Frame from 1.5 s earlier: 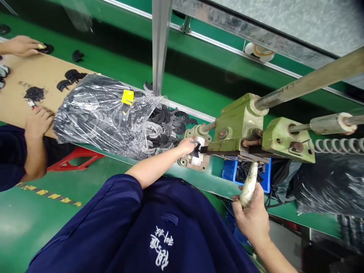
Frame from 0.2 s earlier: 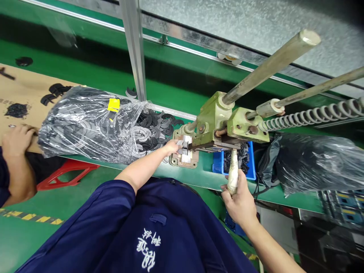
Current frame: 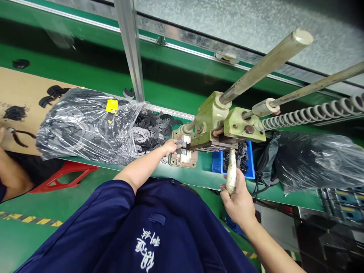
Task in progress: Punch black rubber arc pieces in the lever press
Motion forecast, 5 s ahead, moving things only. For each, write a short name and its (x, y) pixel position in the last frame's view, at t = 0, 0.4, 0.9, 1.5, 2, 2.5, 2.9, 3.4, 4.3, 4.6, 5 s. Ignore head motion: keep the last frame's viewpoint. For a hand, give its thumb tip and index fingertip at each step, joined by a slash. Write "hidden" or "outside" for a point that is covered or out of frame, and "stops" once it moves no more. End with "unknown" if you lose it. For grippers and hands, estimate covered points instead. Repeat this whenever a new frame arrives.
tape-wrapped press lever: (231, 173) (231, 173) (232, 173) (232, 172) (231, 173) (303, 196) stops
black rubber arc piece: (184, 150) (184, 150) (184, 150) (184, 150) (184, 150) (176, 152) (180, 160) (183, 166) (190, 172) stops
black rubber arc piece: (179, 143) (180, 144) (182, 144) (182, 143) (179, 144) (176, 149) (179, 162) (181, 172) (188, 173) (189, 175) (191, 172)
thin black strip: hidden hidden hidden hidden hidden hidden (189, 167) (192, 171) (196, 176) (197, 171) (199, 174)
left hand: (183, 145)/(182, 145) (183, 147)/(181, 148) (183, 148)/(182, 147) (183, 148)/(181, 147) (182, 147)/(179, 146) (182, 149)/(179, 151) (187, 165)/(182, 164) (188, 169)/(187, 169) (192, 167)/(187, 172) (197, 168)/(189, 173) (196, 166)/(189, 166)
right hand: (223, 187)/(231, 168) (223, 188)/(232, 168) (224, 188)/(231, 169) (224, 187)/(231, 168) (223, 187)/(231, 168) (238, 173)/(234, 166) (190, 172)/(188, 163) (189, 171)/(185, 169) (192, 176)/(188, 172) (194, 175)/(190, 174) (196, 176)/(191, 170)

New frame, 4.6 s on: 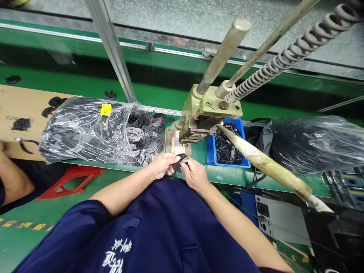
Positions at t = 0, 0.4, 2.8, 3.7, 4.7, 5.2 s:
black rubber arc piece: (179, 162) (179, 160) (150, 101) stops
thin black strip: hidden hidden hidden (182, 165) (176, 154) hidden
left hand: (183, 156)/(178, 163) (182, 155)/(177, 157) (174, 156)/(170, 153) (179, 166)/(182, 164) (175, 155)/(175, 154) (176, 143)/(176, 143)

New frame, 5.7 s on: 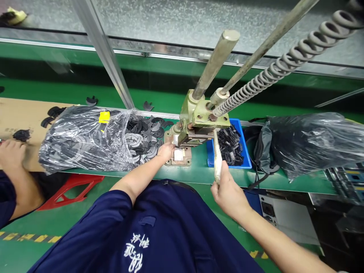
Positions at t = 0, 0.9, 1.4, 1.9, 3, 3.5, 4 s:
black rubber arc piece: hidden hidden (155, 143) (174, 144) (179, 146) (177, 149) (177, 148)

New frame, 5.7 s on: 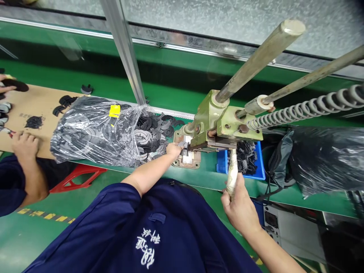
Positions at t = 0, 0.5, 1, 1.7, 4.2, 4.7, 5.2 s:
tape-wrapped press lever: (232, 174) (306, 199) stops
black rubber arc piece: (185, 151) (179, 153) (191, 173) (194, 173) (205, 105) stops
black rubber arc piece: (181, 146) (177, 154) (186, 176) (190, 175) hidden hidden hidden
left hand: (184, 147)/(181, 146) (179, 150)/(177, 151) (189, 171)/(186, 170) (194, 169)/(187, 175) (163, 157)/(162, 156) (165, 161)/(163, 160) (186, 169)/(186, 164)
right hand: (224, 190)/(239, 172) (240, 178)/(239, 169) (192, 174)/(189, 172) (194, 175)/(191, 170) unknown

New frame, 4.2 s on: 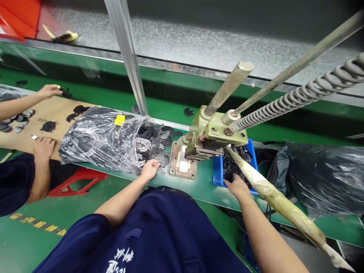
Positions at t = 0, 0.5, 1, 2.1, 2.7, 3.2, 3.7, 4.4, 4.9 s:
tape-wrapped press lever: (276, 199) (276, 199) (276, 199) (276, 199) (276, 199) (275, 198) (240, 193) (222, 178) (222, 176)
thin black strip: hidden hidden (214, 179) (188, 175) (180, 161) hidden hidden hidden hidden
left hand: (161, 164)/(159, 163) (161, 168)/(160, 167) (181, 176)/(181, 171) (187, 174)/(183, 178) (180, 163)/(180, 162) (183, 159)/(182, 157) (183, 160)/(182, 159) (163, 148)/(160, 144) (159, 146)/(156, 139)

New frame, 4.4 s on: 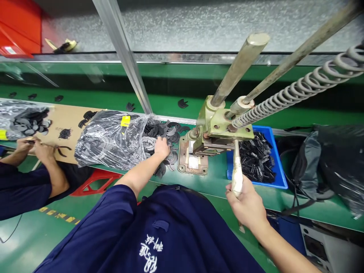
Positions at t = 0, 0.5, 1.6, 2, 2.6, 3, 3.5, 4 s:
tape-wrapped press lever: (237, 173) (237, 171) (242, 176) (243, 177) (242, 177) (242, 176) stops
black rubber arc piece: hidden (167, 140) (192, 151) (192, 151) (195, 152) stops
left hand: (170, 145)/(167, 141) (166, 143)/(162, 137) (195, 153)/(190, 153) (195, 153)/(190, 153) (193, 154)/(191, 150) (188, 145)/(192, 151) (173, 157)/(171, 151) (176, 160)/(175, 152)

